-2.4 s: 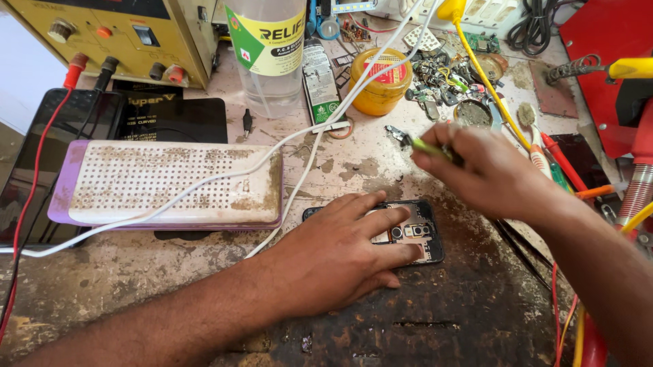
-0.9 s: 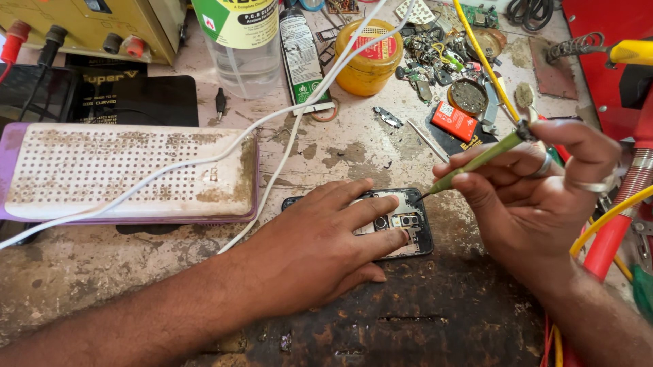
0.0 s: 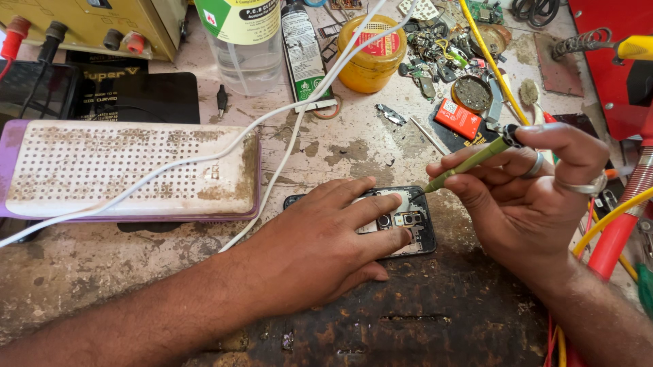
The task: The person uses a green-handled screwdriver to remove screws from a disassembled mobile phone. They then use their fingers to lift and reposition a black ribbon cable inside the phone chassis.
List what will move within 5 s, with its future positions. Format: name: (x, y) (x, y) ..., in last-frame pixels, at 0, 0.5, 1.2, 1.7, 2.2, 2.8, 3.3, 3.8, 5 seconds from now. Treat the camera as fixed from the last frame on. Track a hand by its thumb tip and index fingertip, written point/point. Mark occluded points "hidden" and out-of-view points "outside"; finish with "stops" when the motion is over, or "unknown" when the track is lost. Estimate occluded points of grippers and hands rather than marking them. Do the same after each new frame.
green-handled screwdriver: (469, 163) (464, 177) (460, 174) (465, 179) (461, 171) (462, 163) (524, 131) (454, 210) (479, 164)
opened black mobile phone: (361, 222) (361, 222) (361, 222) (361, 222) (361, 222) (361, 222) (364, 227) (382, 186) (357, 236)
left hand: (384, 283)/(404, 239) (383, 284)/(407, 238) (381, 283)/(407, 239) (382, 281)/(408, 237) (380, 278)/(408, 234) (386, 280)/(424, 184) (375, 273)/(386, 156) (411, 192)/(385, 147) (390, 289)/(389, 203)
right hand: (455, 180)/(520, 138) (450, 194)/(495, 154) (440, 196)/(494, 146) (434, 200)/(509, 152) (435, 196)/(504, 141) (447, 183)/(504, 133) (526, 149)/(520, 114) (438, 248)/(427, 222) (462, 173)/(450, 165)

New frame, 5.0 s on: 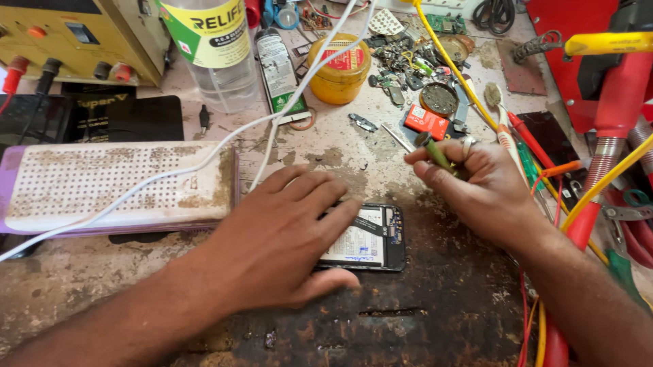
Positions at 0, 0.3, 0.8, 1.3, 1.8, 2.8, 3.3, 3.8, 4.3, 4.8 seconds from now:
green-handled screwdriver: (441, 160) (389, 106) (412, 136) (412, 153) (399, 164) stops
small black plastic phone part: (363, 122) (358, 122) (374, 152) (379, 175) (372, 186) (369, 164) (377, 181) (373, 184) (374, 179) (378, 180)
left hand: (355, 281)/(351, 199) (367, 298)/(372, 223) (342, 191)/(336, 160) (368, 160)/(369, 171) (358, 174)/(355, 184) (365, 158)/(357, 164) (367, 181)/(380, 165) (361, 184)/(371, 159) (363, 183)/(374, 158) (366, 182)/(374, 167)
right hand: (423, 169)/(414, 163) (373, 121)/(375, 108) (386, 162)/(384, 152) (411, 169)/(398, 158) (382, 189)/(390, 159) (449, 138)/(445, 136) (465, 189)/(473, 184) (464, 191)/(468, 182) (413, 183)/(405, 157) (394, 182)/(391, 173)

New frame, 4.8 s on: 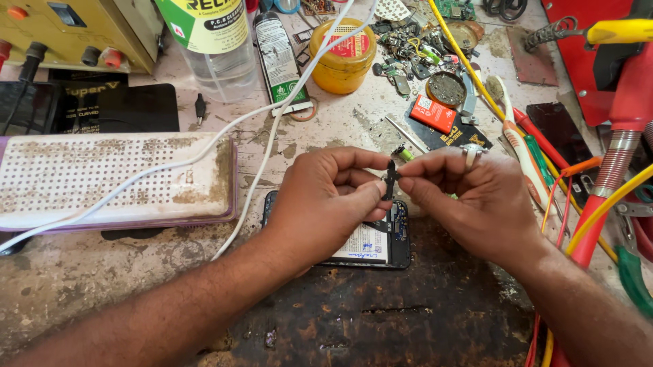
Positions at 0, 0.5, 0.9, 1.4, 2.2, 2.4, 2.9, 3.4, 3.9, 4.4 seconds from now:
small black plastic phone part: (390, 180) (388, 176) (388, 177) (388, 178) (389, 179) (389, 178) (389, 179) (389, 179) (387, 176) (382, 167)
left hand: (379, 186)/(388, 168) (379, 182)/(386, 161) (380, 183)/(386, 163) (377, 184)/(385, 163) (376, 184)/(382, 164) (378, 184)/(383, 164) (375, 184)/(383, 165) (374, 186)/(384, 165) (375, 183)/(382, 162) (377, 171)/(384, 145)
right hand: (410, 184)/(406, 174) (411, 186)/(405, 179) (403, 190)/(398, 183) (402, 195)/(398, 188) (402, 200)/(397, 193) (403, 195)/(398, 188) (400, 199)/(394, 193) (399, 201)/(393, 197) (415, 183)/(411, 174) (462, 142)/(454, 130)

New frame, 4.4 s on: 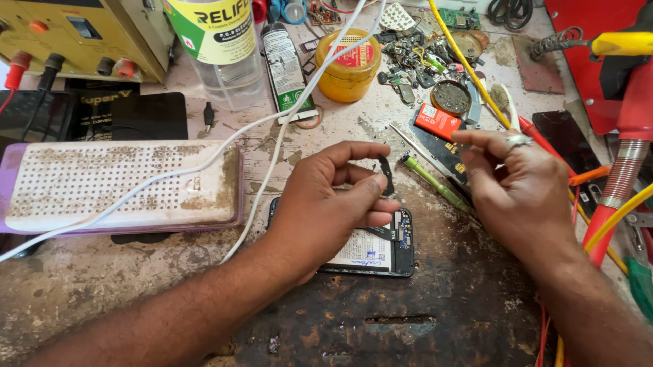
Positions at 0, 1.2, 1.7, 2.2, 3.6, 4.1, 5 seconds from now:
small black plastic phone part: (386, 176) (394, 180) (391, 187) (387, 186) (395, 193) (396, 192) (400, 205)
left hand: (380, 181)/(388, 154) (389, 187)/(391, 186) (383, 197)/(388, 169) (381, 194)/(388, 164) (385, 197)/(388, 160) (384, 199)/(387, 163) (392, 214)/(397, 195)
right hand: (467, 152)/(459, 139) (478, 140)/(474, 130) (484, 170)/(480, 154) (491, 138)/(492, 138) (409, 201)/(413, 191) (418, 190)/(420, 184) (425, 182)/(426, 175)

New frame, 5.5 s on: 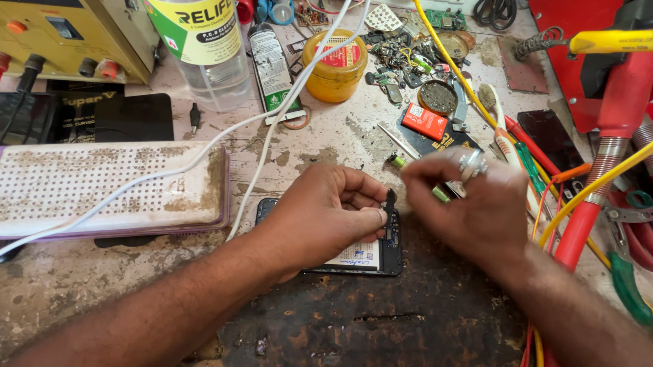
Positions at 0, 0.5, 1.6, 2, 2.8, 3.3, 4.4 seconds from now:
small black plastic phone part: (390, 208) (387, 190) (394, 225) (391, 227) (390, 227) (389, 228) (385, 224)
left hand: (382, 219)/(389, 204) (374, 193)/(376, 175) (380, 283)/(372, 236) (373, 285)/(382, 234) (374, 285)/(384, 245) (371, 283)/(375, 248) (361, 269)/(374, 243)
right hand: (413, 176)/(415, 169) (416, 185)/(413, 161) (410, 210)/(398, 201) (406, 219)/(395, 206) (411, 213)/(402, 203) (413, 220)/(401, 208) (416, 225)/(391, 211)

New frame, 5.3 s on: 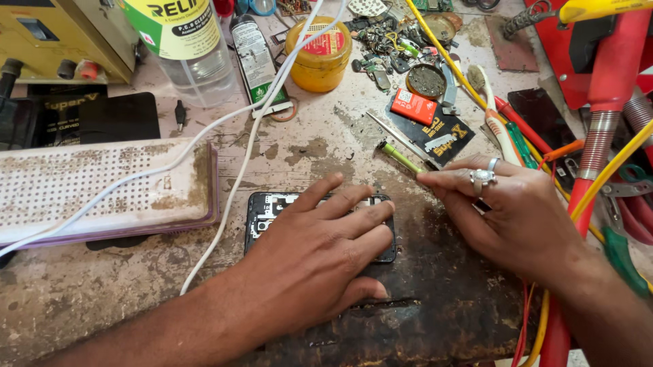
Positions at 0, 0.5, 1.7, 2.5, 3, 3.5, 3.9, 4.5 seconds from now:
green-handled screwdriver: (415, 170) (415, 170) (412, 161) (398, 69) (369, 77) (390, 69) (428, 112) (424, 118)
left hand: (382, 298)/(378, 239) (385, 306)/(382, 232) (374, 275)/(383, 222) (371, 262)/(372, 234) (373, 262)/(366, 241) (399, 311)/(365, 229) (367, 210)/(359, 176) (378, 206)/(369, 178)
right hand: (442, 190)/(426, 174) (444, 192)/(435, 180) (410, 174)/(409, 150) (386, 102)/(425, 41) (364, 105)/(397, 53) (386, 92)/(435, 32) (419, 140)/(486, 49) (414, 154)/(476, 53)

